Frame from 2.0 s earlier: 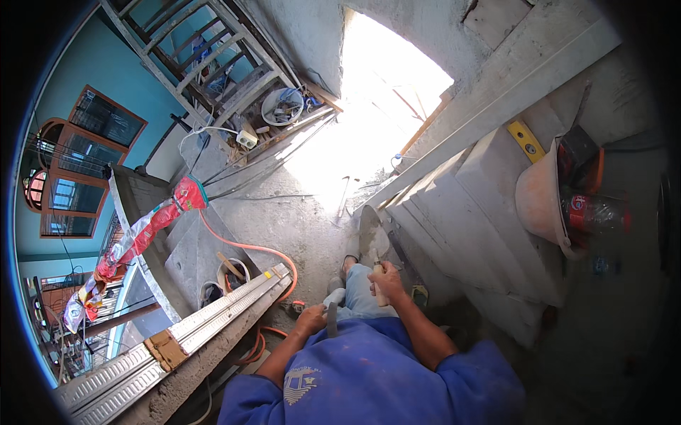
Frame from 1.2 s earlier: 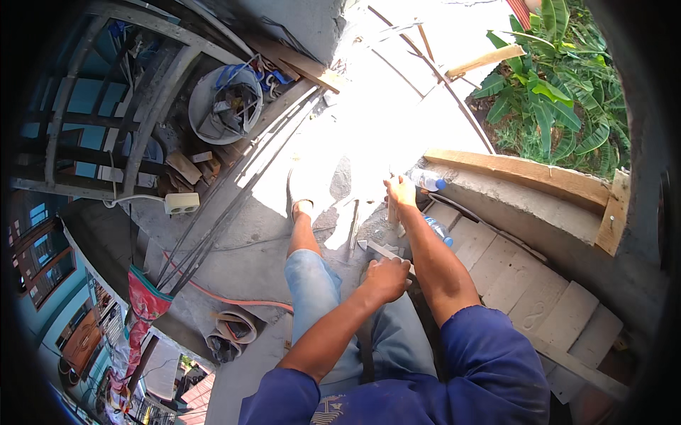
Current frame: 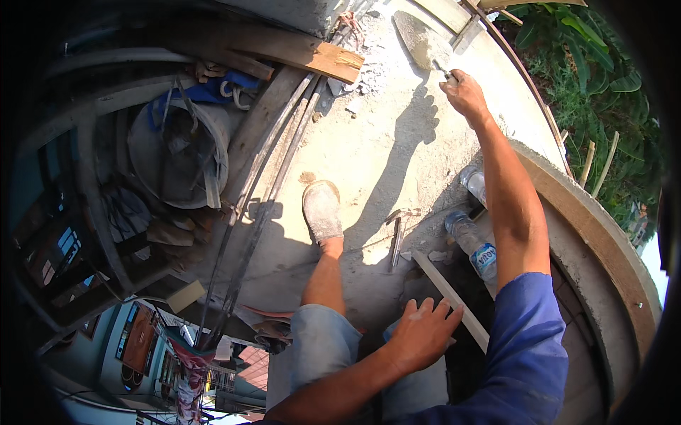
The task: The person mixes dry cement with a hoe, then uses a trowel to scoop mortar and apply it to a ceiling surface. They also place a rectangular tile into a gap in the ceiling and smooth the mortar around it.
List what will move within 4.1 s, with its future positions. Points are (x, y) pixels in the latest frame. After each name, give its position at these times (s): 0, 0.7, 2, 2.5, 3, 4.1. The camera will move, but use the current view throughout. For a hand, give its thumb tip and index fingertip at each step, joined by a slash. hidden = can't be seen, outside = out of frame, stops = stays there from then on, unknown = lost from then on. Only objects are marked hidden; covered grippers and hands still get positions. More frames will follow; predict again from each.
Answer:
pointed steel trowel with wooden handle: (424, 48) (394, 46) (400, 57) (379, 106) (365, 102) (364, 122)
pile of cement rubble: (360, 76) (363, 106) (346, 126) (336, 151) (344, 153) (337, 158)
right hand: (440, 83)/(448, 80) (420, 85)/(419, 79) (417, 100)/(421, 94) (421, 139)/(422, 132) (409, 135)/(410, 127) (399, 143)/(397, 132)

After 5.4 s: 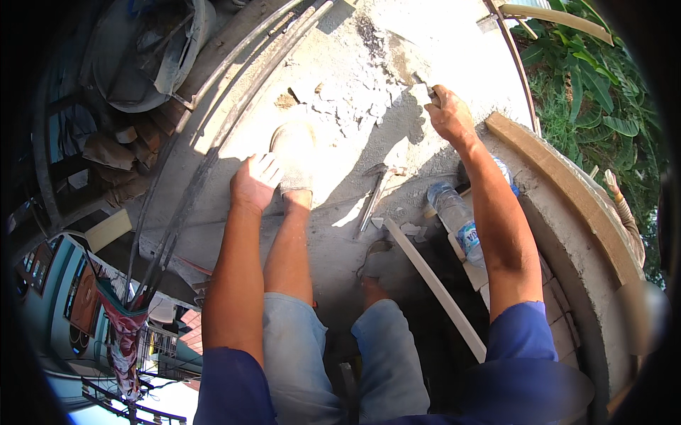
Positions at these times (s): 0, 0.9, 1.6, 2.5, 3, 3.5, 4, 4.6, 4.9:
pointed steel trowel with wooden handle: (410, 64) (367, 35) (359, 48) (348, 46) (369, 119) (400, 127) (328, 152) (325, 143) (350, 93)
pile of cement rubble: (356, 101) (347, 94) (328, 98) (328, 98) (334, 128) (353, 126) (353, 126) (361, 131) (374, 126)
left hand: (251, 152)/(268, 149) (241, 119)/(252, 107) (238, 125)/(249, 114) (242, 125)/(252, 114) (241, 123)/(255, 111) (335, 263)/(330, 237) (423, 303)/(432, 273) (336, 280)/(344, 247) (326, 269)/(330, 235)
right hand: (430, 103)/(433, 94) (393, 67)/(396, 57) (411, 75)/(406, 60) (384, 64)/(378, 54) (425, 123)/(415, 113) (386, 180)/(395, 174) (317, 195)/(323, 196) (286, 174)/(287, 184) (312, 111)/(310, 120)

